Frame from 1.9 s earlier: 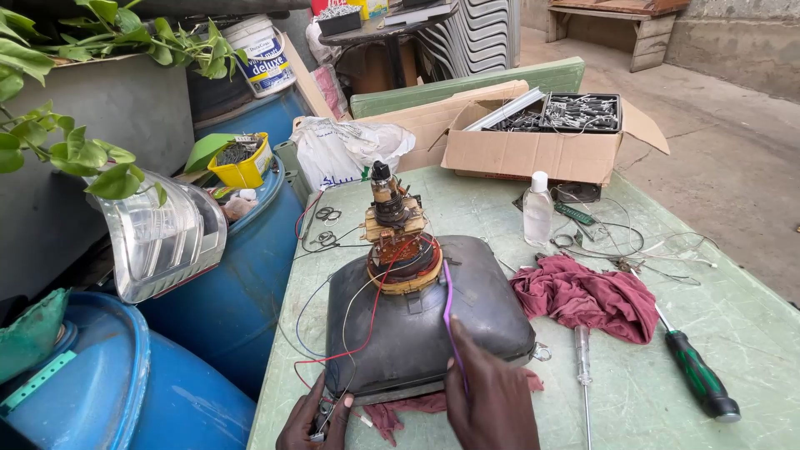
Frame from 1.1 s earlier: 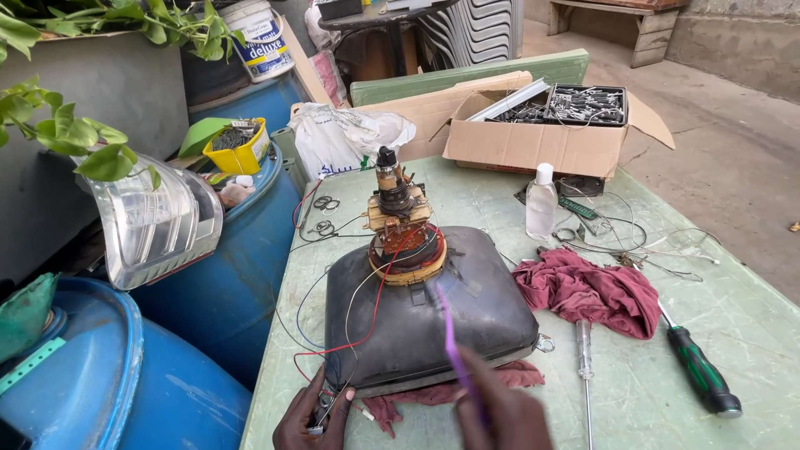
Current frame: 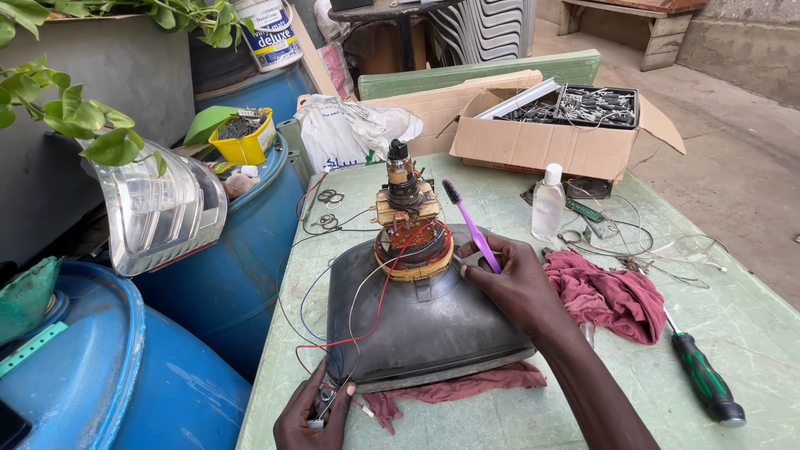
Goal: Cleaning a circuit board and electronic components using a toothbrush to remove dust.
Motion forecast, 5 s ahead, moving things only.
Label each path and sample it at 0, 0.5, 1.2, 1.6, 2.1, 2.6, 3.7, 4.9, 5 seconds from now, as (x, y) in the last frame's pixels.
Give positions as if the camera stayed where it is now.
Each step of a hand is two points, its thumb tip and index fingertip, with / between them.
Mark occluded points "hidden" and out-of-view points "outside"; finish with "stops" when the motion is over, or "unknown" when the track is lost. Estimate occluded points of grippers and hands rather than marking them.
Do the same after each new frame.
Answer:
purple toothbrush: (475, 233) (480, 232) (469, 212) (513, 225) (521, 235) (522, 245) (474, 209) (491, 254) (496, 236)
left hand: (352, 387)/(323, 355) (352, 387)/(325, 355) (351, 389)/(325, 356) (352, 389)/(324, 356) (338, 390)/(310, 362) outside/(504, 444) (488, 322)/(473, 281) (522, 326)/(500, 275) (522, 328)/(499, 275)
right hand: (461, 267)/(456, 261) (475, 271)/(471, 271) (442, 252)/(444, 244) (490, 261)/(483, 261) (500, 273)/(489, 261) (504, 284)/(493, 275) (449, 247)/(456, 249) (493, 239)/(486, 249) (496, 232)/(490, 244)

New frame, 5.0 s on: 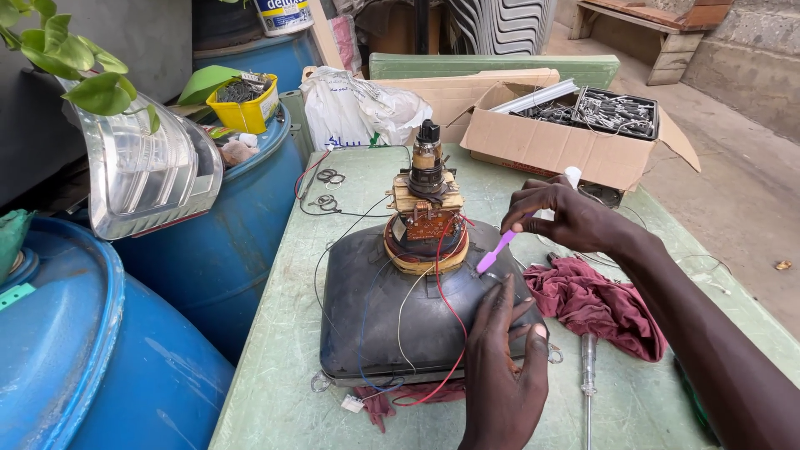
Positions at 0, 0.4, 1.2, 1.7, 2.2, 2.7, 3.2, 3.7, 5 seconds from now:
purple toothbrush: (510, 235) (529, 215) (527, 232) (524, 262) (534, 267) (547, 250) (499, 233) (498, 230) (489, 225)
left hand: (534, 334)/(513, 277) (535, 336)/(513, 278) (533, 339)/(513, 279) (534, 338)/(514, 278) (529, 337)/(516, 279) (529, 335)/(512, 277) (533, 337)/(513, 271) (519, 333)/(467, 265) (512, 323)/(469, 264)
right hand: (510, 232)/(503, 243) (539, 203)/(529, 211) (542, 227)/(530, 226) (532, 261)/(524, 256) (543, 269)/(537, 266) (540, 264)/(535, 268) (489, 270)/(476, 267) (485, 260)/(502, 272) (468, 258)/(495, 269)

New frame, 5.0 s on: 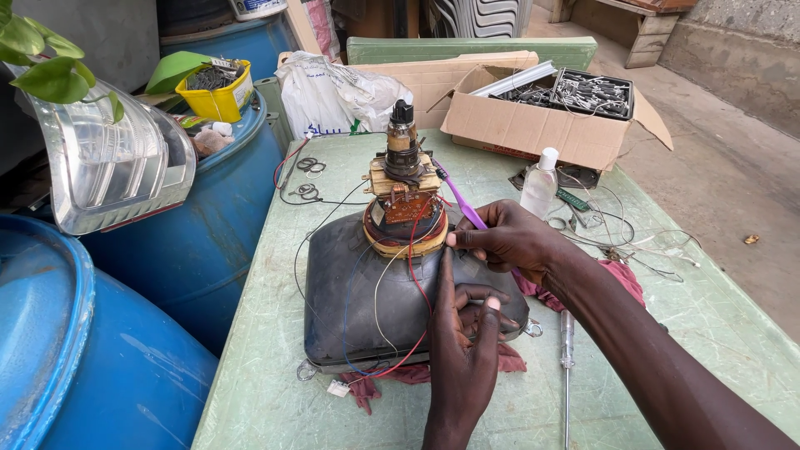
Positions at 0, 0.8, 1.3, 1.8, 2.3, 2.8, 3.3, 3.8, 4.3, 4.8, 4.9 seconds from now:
purple toothbrush: (466, 207) (474, 208) (468, 211) (473, 215) (504, 269) (516, 268) (503, 243) (482, 312) (463, 319) stops
CRT picture tube with coil and wires: (410, 262) (410, 262) (410, 262) (410, 262) (410, 262) (411, 263) (409, 265) (403, 277) stops
left hand: (489, 302)/(446, 247) (491, 300)/(446, 246) (488, 302)/(440, 248) (485, 312)/(437, 252) (450, 323)/(433, 281) (443, 305)/(414, 270) (406, 277)/(376, 266) (361, 268)/(355, 241) (357, 264)/(353, 239) stops
right hand: (446, 241)/(473, 251) (454, 234)/(474, 262) (447, 242)/(457, 248) (454, 234)/(478, 252) (509, 260)/(509, 274) (521, 262)/(521, 266) (514, 251)/(505, 257) (502, 336)/(498, 327) (469, 339)/(474, 337) (472, 341)/(475, 337) (468, 335)/(469, 327)

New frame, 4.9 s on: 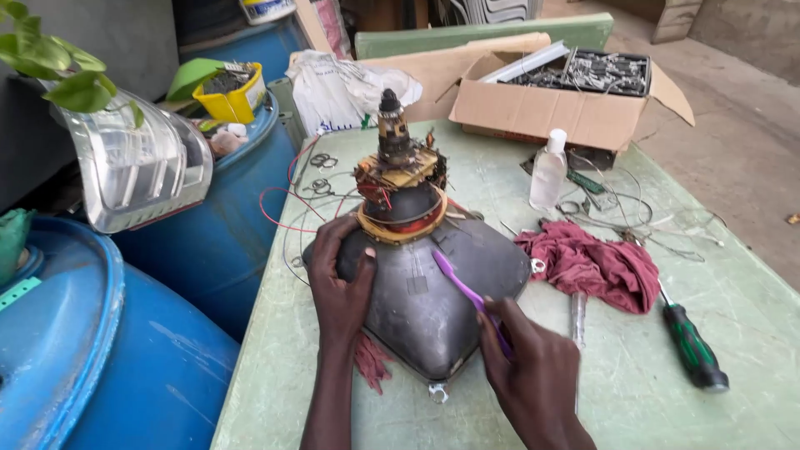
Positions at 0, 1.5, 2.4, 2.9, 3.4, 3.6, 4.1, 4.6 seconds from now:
purple toothbrush: (472, 296) (492, 219) (483, 258) (512, 273) (494, 231) (513, 233) (547, 239) (549, 232)
right hand: (477, 313)/(479, 306) (507, 216)/(513, 216) (502, 274)/(497, 282) (529, 288)/(528, 295) (514, 238)/(505, 239) (521, 237)/(512, 238) (561, 245)/(551, 246) (556, 246)/(551, 247)

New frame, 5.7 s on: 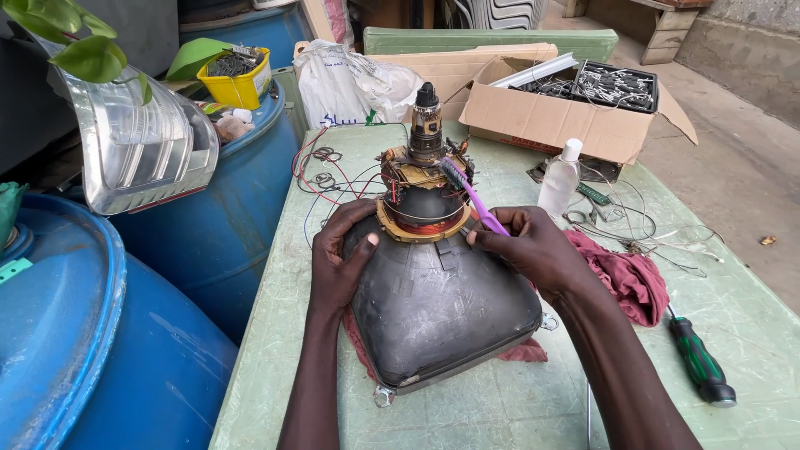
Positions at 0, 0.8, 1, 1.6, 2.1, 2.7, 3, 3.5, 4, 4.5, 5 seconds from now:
purple toothbrush: (479, 206) (486, 207) (486, 206) (481, 202) (504, 202) (527, 216) (521, 225) (572, 224) (508, 238) (522, 230) (526, 234)
left hand: (376, 230)/(377, 204) (379, 231)/(380, 204) (379, 231)/(380, 204) (379, 231)/(381, 204) (379, 230)/(381, 203) (373, 226)/(375, 235) (464, 279)/(462, 267) (519, 310)/(524, 260) (520, 311)/(531, 276) (509, 304)/(517, 278) (461, 272)/(462, 222)
right hand: (467, 239)/(473, 245) (469, 247)/(477, 245) (471, 246)/(478, 245) (464, 236)/(471, 249) (480, 240)/(480, 245) (496, 254)/(498, 240) (498, 256)/(500, 248) (573, 223)/(559, 257) (514, 229)/(514, 244) (528, 225)/(532, 243) (530, 227)/(529, 240)

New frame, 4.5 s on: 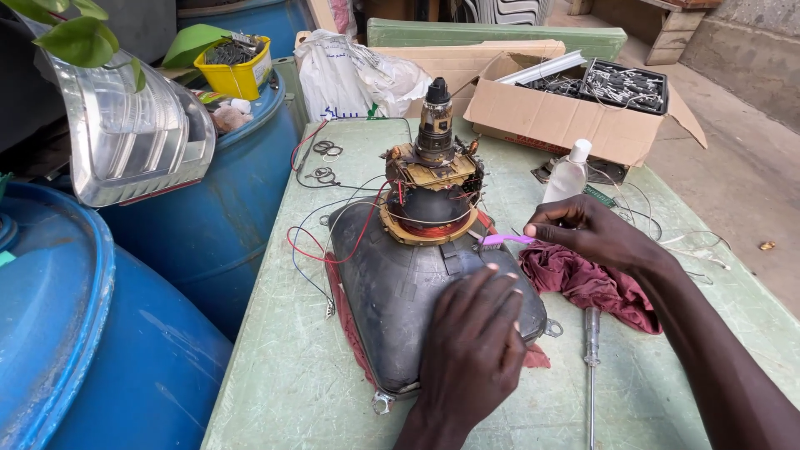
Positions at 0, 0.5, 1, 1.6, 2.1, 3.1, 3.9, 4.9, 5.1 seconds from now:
purple toothbrush: (522, 239) (527, 243) (544, 277) (524, 267) (503, 264) (501, 241) (533, 280) (537, 314) (570, 304)
left hand: (508, 321)/(517, 293) (459, 285)/(461, 233) (456, 292)/(460, 239) (454, 290)/(472, 261) (448, 294)/(471, 273) (483, 282)/(485, 248) (486, 267)/(503, 250) (486, 266)/(499, 265) (489, 265)/(500, 263)
right hand: (530, 234)/(533, 253) (532, 236)/(529, 249) (554, 266)/(550, 282) (537, 270)/(539, 284) (521, 266)/(521, 278) (483, 260)/(478, 254) (550, 294)/(552, 324) (557, 325)/(547, 335) (585, 322)/(572, 331)

